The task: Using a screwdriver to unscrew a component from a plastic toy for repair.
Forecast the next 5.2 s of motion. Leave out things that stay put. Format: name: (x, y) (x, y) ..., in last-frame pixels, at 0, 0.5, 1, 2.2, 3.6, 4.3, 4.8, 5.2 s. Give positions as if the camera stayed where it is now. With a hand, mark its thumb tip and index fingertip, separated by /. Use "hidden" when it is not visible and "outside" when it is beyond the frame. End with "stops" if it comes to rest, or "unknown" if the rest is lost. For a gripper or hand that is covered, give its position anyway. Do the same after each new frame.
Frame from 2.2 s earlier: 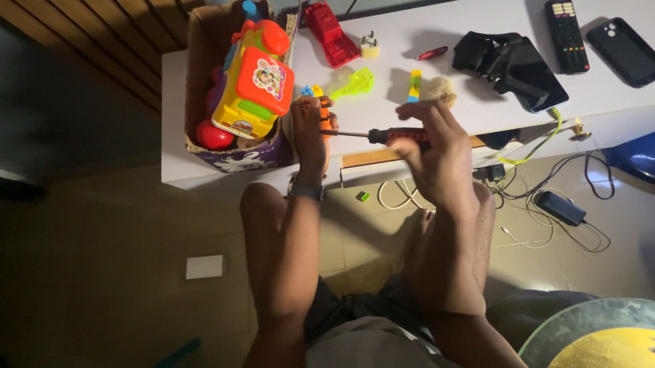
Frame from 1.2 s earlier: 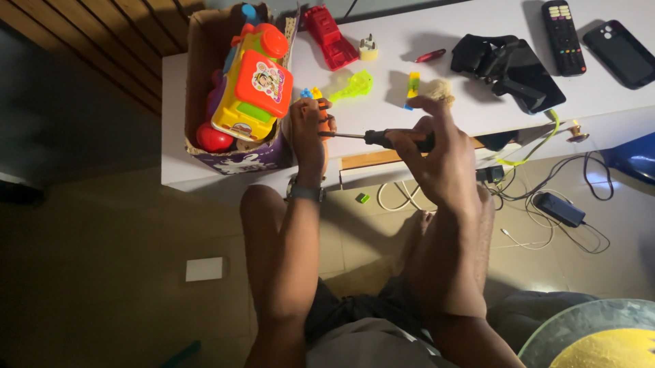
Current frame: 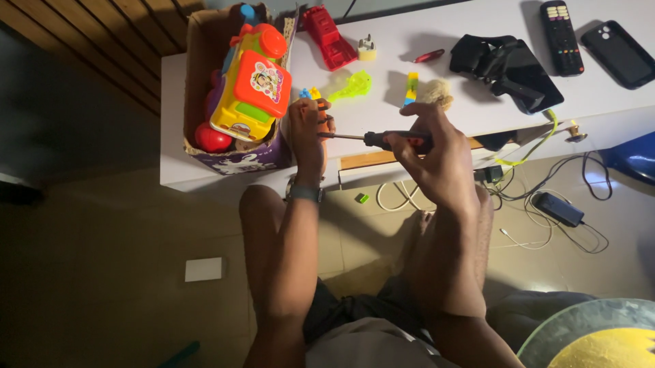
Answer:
right hand: (392, 142)/(404, 113) (378, 140)/(400, 114) (389, 152)/(404, 119) (393, 147)/(391, 121) (375, 140)/(383, 109) (402, 124)/(411, 111) (393, 122)/(409, 121) (388, 137)/(415, 139)

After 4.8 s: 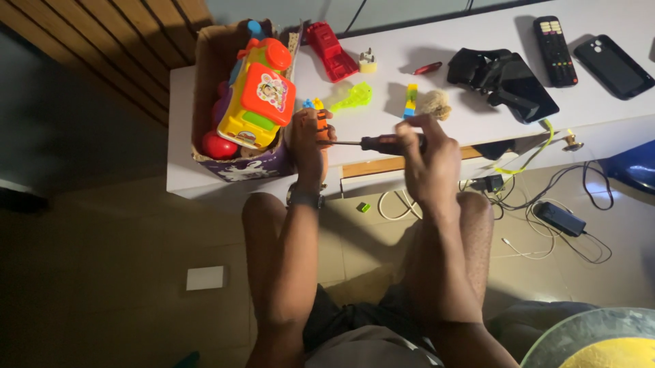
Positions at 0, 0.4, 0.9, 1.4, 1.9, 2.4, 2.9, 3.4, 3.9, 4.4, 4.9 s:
right hand: (390, 129)/(406, 129) (385, 144)/(412, 146) (370, 151)/(390, 126) (383, 142)/(392, 136) (384, 151)/(397, 124) (387, 152)/(397, 139) (390, 131)/(404, 136) (381, 152)/(397, 124) (379, 149)/(397, 130) (382, 148)/(396, 129) (390, 145)/(413, 150)

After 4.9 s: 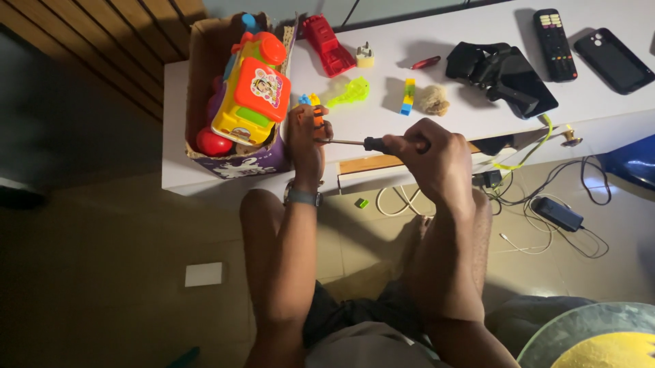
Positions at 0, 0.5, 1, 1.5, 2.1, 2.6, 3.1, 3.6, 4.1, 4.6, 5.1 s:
black and red screwdriver: (377, 144) (378, 143) (376, 139) (380, 138) (377, 137) (385, 134) (391, 125) (396, 135) (391, 140) (386, 128) (395, 132)
left hand: (307, 110)/(311, 110) (309, 109)/(313, 109) (308, 106)/(312, 106) (309, 108)/(312, 106) (310, 105)/(314, 105) (314, 105)/(317, 105) (314, 107)/(321, 105) (317, 110)/(320, 108) (309, 111)/(325, 109) (311, 108)/(319, 108) (322, 108)/(326, 108)
right hand: (388, 140)/(412, 144) (387, 142)/(408, 131) (384, 140)/(406, 122) (391, 128)/(412, 112) (389, 141)/(402, 111) (402, 122)/(410, 113) (409, 116)/(413, 100) (419, 117)/(429, 105) (416, 136)/(429, 125) (405, 137)/(408, 97) (415, 124)/(423, 104)

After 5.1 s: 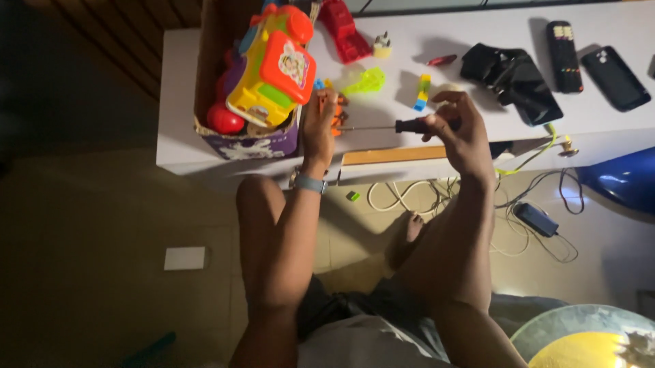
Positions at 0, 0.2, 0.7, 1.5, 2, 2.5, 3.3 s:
black and red screwdriver: (404, 126) (403, 125) (402, 116) (401, 119) (404, 116) (414, 118) (428, 116)
left hand: (331, 97)/(334, 98) (334, 96)/(335, 96) (330, 91)/(333, 92) (306, 92)/(329, 91) (309, 93)/(331, 90) (303, 93)/(329, 94) (296, 93)/(333, 92)
right hand: (427, 118)/(433, 101) (436, 106)/(431, 103) (423, 114)/(433, 100) (424, 120)/(438, 100) (426, 118)/(444, 92) (446, 110)/(452, 102) (461, 106)/(467, 102)

